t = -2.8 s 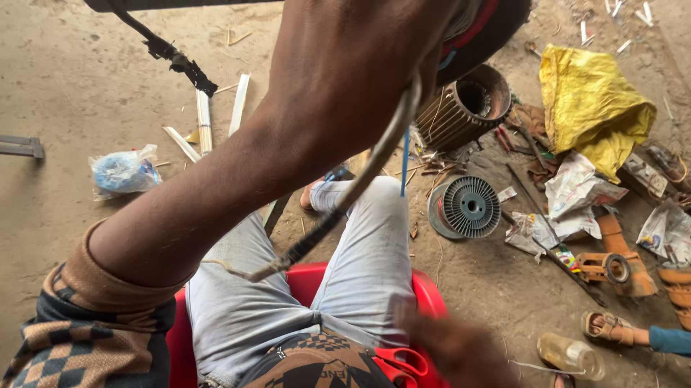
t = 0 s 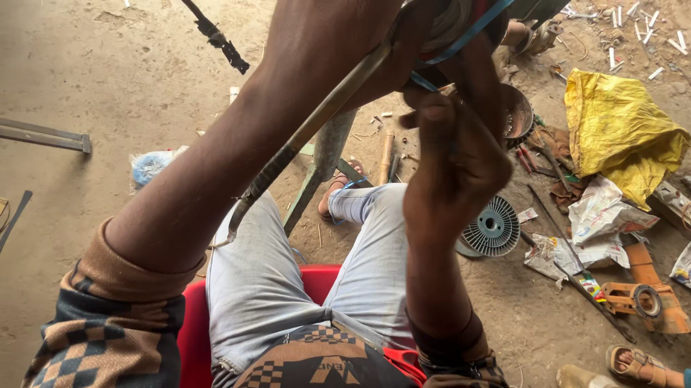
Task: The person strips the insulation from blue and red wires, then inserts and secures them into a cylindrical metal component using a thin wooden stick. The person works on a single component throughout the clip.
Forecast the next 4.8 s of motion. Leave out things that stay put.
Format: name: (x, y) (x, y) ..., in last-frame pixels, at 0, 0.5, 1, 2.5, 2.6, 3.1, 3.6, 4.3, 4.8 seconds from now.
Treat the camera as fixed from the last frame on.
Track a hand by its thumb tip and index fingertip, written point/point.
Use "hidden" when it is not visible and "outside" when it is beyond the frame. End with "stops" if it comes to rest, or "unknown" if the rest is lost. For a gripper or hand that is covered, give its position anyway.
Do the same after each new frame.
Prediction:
blue plastic strip: (445, 56) (442, 113) (460, 113) (459, 140) (447, 139) (425, 63) (474, 110) (508, 63) (409, 83)
grey cable with taped end: (308, 129) (319, 141) (331, 154) hidden (319, 144) (302, 142) (276, 140) stops
right hand: (440, 101)/(411, 105) (517, 51)/(486, 66) (507, 87)/(472, 122) (505, 92)/(473, 132) (516, 107)/(485, 120) (488, 149)/(464, 145) (410, 187)/(407, 181) (430, 116)/(426, 78) (450, 60)/(484, 88)

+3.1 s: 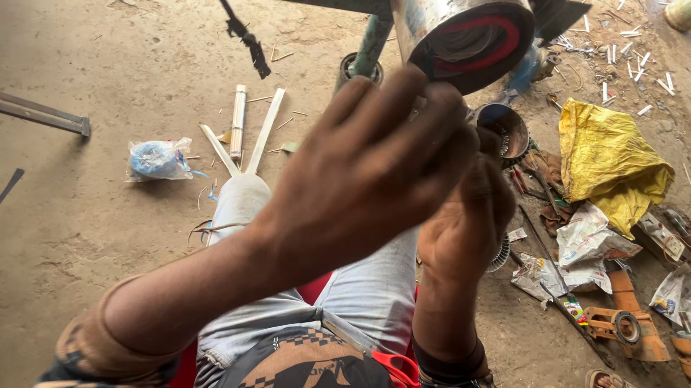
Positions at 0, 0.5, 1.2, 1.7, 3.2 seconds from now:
blue plastic strip: (432, 71) (474, 121) (509, 78) (413, 89) (488, 89)
grey cable with taped end: (308, 136) (285, 129) stops
left hand: (423, 156)/(425, 145) (466, 156)/(429, 123) (392, 99)/(405, 106) (422, 134)/(404, 148) (425, 142)/(404, 150)
right hand: (485, 158)/(462, 152) (408, 189)/(405, 184) (433, 122)/(432, 85) (456, 69)/(486, 98) (533, 149)/(524, 94)

